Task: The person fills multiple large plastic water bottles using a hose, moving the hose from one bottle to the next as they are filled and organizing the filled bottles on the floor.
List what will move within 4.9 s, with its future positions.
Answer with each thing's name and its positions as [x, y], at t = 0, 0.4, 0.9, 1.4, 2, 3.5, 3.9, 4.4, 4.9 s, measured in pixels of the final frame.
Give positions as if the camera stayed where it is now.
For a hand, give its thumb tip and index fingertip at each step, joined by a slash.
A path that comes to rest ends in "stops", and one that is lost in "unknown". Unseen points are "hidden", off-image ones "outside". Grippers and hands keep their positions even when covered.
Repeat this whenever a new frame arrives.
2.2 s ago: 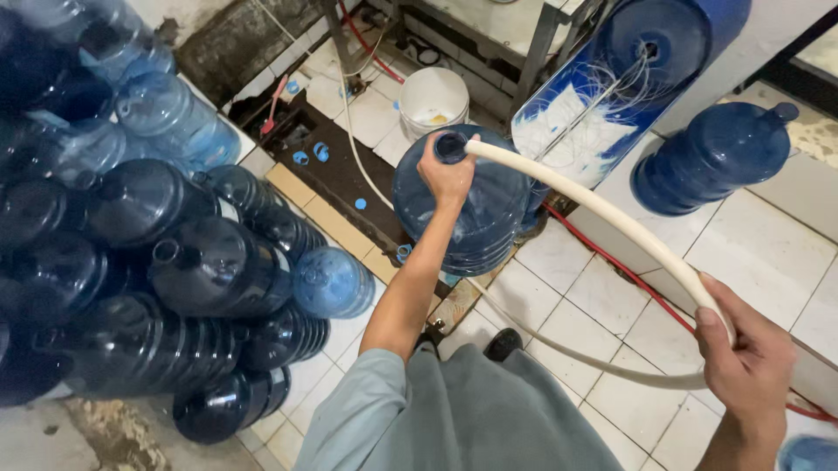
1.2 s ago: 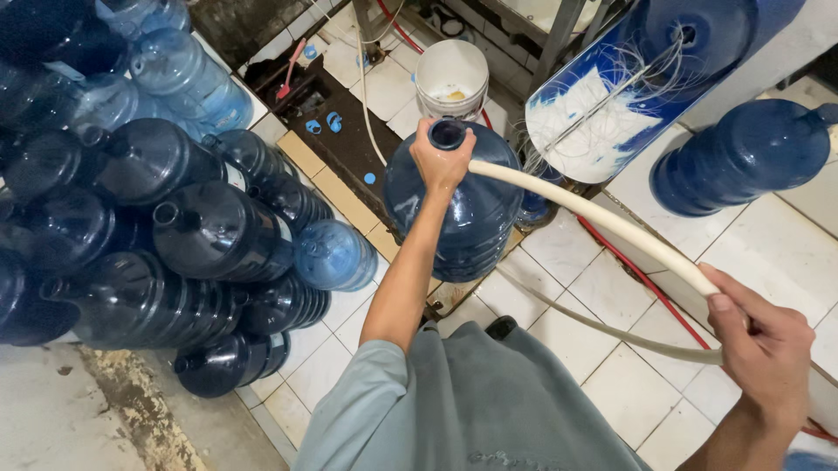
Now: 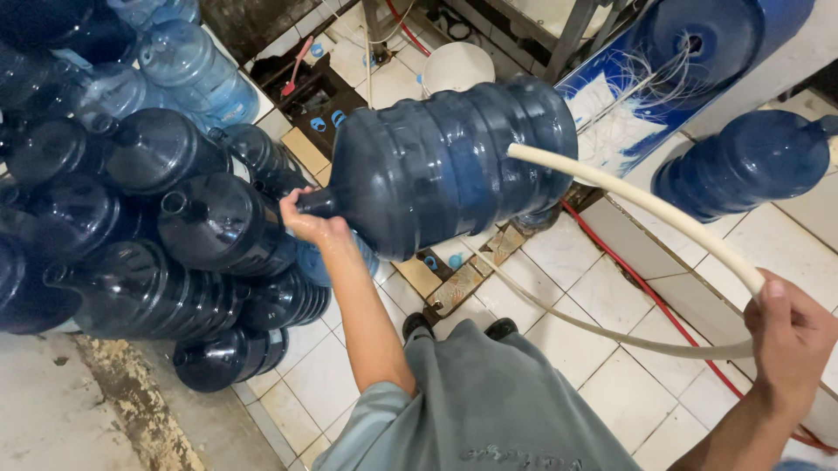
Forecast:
cream water hose: [655, 205] [718, 125] [737, 194] [710, 116] [658, 189] [598, 203] [601, 237] [600, 227] [590, 241]
dark blue water bottle: [445, 164] [462, 163] [439, 154] [446, 174] [436, 206] [473, 230] [459, 212] [465, 213] [452, 201]
left hand: [289, 192]/[294, 195] [284, 201]/[291, 199] [270, 207]/[277, 207] [276, 200]/[281, 201] [485, 151]/[466, 137] [495, 221]/[478, 207] [464, 165]/[443, 167] [488, 172]/[469, 164] [390, 144]/[375, 154]
right hand: [776, 283]/[753, 277] [830, 221]/[795, 230] outside/[803, 288] [830, 189]/[794, 210] [799, 253]/[763, 259] [674, 232]/[677, 249] [689, 276]/[688, 293] [703, 277]/[697, 293] [692, 280]/[688, 302]

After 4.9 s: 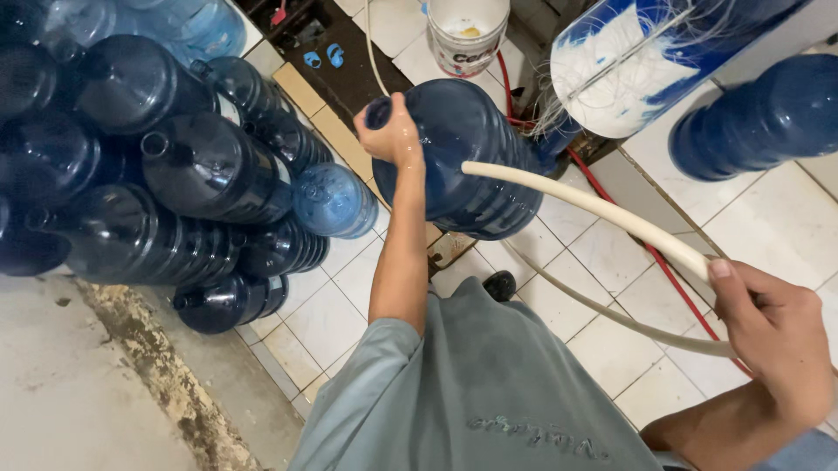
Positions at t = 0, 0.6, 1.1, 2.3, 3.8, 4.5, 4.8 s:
cream water hose: [609, 212] [685, 145] [633, 166] [455, 102] [419, 127] [507, 267] [591, 364]
dark blue water bottle: [458, 160] [443, 147] [410, 149] [136, 365] [49, 294] hidden hidden
left hand: [393, 92]/[376, 104] [292, 138]/[300, 145] [274, 146]/[281, 156] [11, 381]/outside [6, 287]/outside [499, 294]/[506, 294] [573, 381]/[556, 392]
right hand: [717, 261]/[707, 282] [789, 209]/[753, 225] [749, 207]/[732, 241] [516, 117]/[511, 133] [467, 156]/[465, 169] [500, 336]/[516, 329] [568, 464]/[578, 467]

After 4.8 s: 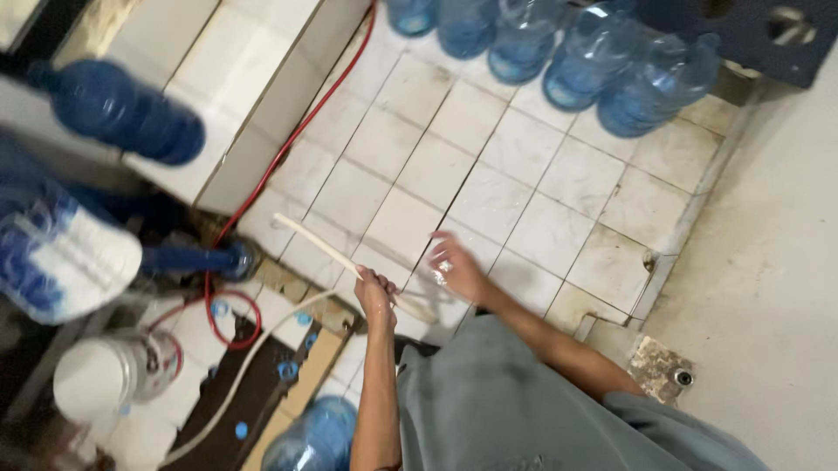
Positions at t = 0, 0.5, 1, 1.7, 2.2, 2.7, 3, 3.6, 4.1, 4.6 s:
cream water hose: [334, 254] [459, 102] [525, 55] [528, 52] [475, 68] [428, 140] [379, 214] [306, 333] [202, 373] outside
light blue water bottle: [587, 58] [587, 58] [587, 58] [654, 35] [591, 81] [484, 145] [417, 197] [355, 271] [303, 298] [229, 396]
left hand: [358, 266]/[375, 277] [463, 128]/[463, 155] [520, 76]/[513, 96] [520, 76]/[513, 93] [506, 103]/[499, 117] [494, 145]/[497, 159] [436, 192]/[449, 188] [365, 286]/[324, 298] [262, 324]/[253, 334] [121, 464]/outside
right hand: [426, 266]/[430, 253] [561, 94]/[564, 92] [601, 42]/[607, 45] [671, 10]/outside [604, 53]/[621, 40] [507, 142]/[506, 120] [451, 186]/[449, 161] [326, 282]/[314, 263] [231, 327]/[223, 315] [119, 436]/[100, 424]

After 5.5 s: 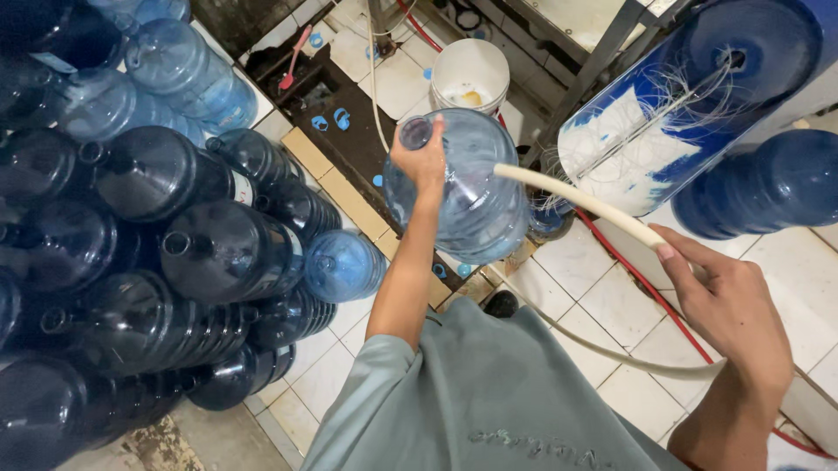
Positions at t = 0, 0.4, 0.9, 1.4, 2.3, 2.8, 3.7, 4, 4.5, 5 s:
cream water hose: [589, 203] [591, 159] [583, 202] [528, 164] [614, 214] [700, 190] [734, 178] [744, 129] [696, 194] [663, 202]
light blue water bottle: [461, 186] [478, 205] [459, 200] [454, 183] [482, 194] [482, 162] [463, 144] [480, 150] [481, 152] [489, 202]
left hand: [439, 117]/[425, 123] [465, 156]/[454, 143] [480, 128]/[461, 123] [505, 162]/[483, 139] [411, 131]/[396, 130] [315, 166]/[323, 166] [297, 167]/[303, 171] [306, 168]/[313, 170] [385, 97]/[371, 96] [575, 191]/[565, 171]
right hand: [664, 251]/[660, 228] [670, 202]/[666, 186] [682, 257]/[675, 235] [607, 199]/[601, 179] [705, 270]/[695, 251] [785, 262]/[771, 248] [824, 247]/[794, 236] [834, 193]/[804, 189] [796, 257]/[773, 243] [778, 267]/[753, 246]

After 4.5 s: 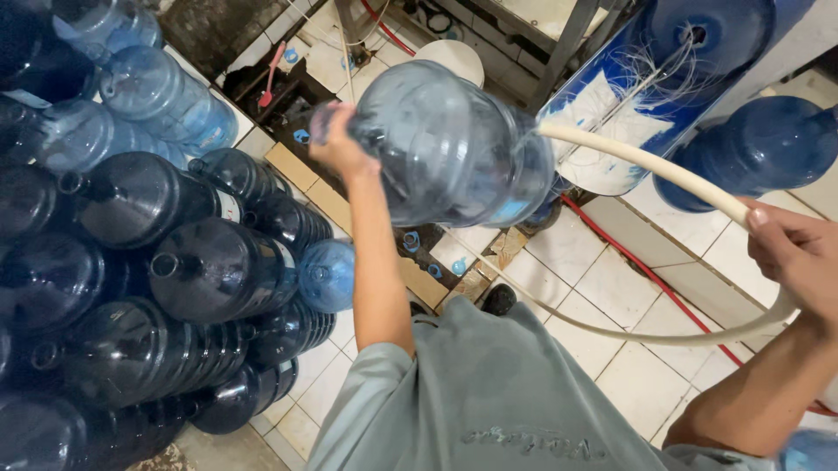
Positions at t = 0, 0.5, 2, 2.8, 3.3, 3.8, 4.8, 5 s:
cream water hose: [655, 164] [622, 174] [584, 205] [705, 170] [785, 137] [660, 196] [433, 218] [413, 237]
light blue water bottle: [448, 147] [461, 194] [478, 212] [518, 146] [498, 142] [468, 145] [348, 295] [308, 355]
left hand: [348, 103]/[334, 103] [541, 174]/[530, 156] [495, 145]/[474, 140] [346, 132]/[351, 129] [319, 140]/[326, 142] [377, 98]/[366, 100] [303, 296]/[284, 299] [267, 360]/[246, 377]
right hand: [752, 212]/[731, 202] [733, 223]/[710, 206] [687, 252]/[673, 238] [792, 241]/[770, 231] outside/[836, 223] [766, 263]/[747, 252] [502, 211]/[502, 210] [473, 230]/[475, 229]

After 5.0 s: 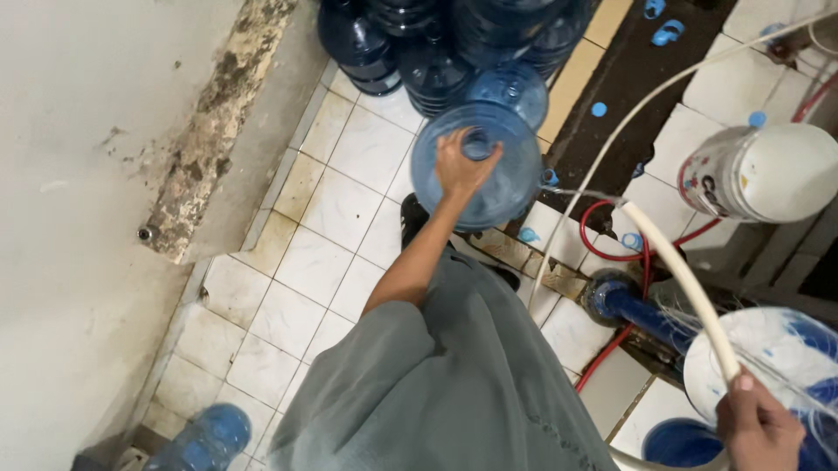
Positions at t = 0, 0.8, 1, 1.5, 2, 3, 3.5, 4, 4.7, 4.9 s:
cream water hose: [691, 285] [540, 232] [527, 226] [519, 165] [577, 332] outside outside outside outside outside
light blue water bottle: [477, 165] [360, 107] [349, 106] [365, 125] [365, 125] hidden hidden hidden hidden hidden
light blue water bottle: [203, 441] [203, 441] [203, 441] [203, 441] [203, 441] [203, 441] [203, 441] outside outside outside
left hand: [499, 144]/[476, 126] [363, 89]/[344, 84] [353, 85]/[331, 79] [440, 130]/[422, 128] [554, 296]/[556, 289] outside outside outside outside outside
right hand: [739, 375]/[728, 368] [581, 260]/[582, 257] [565, 244]/[566, 241] [531, 205]/[532, 206] [546, 372]/[551, 364] outside outside outside outside outside

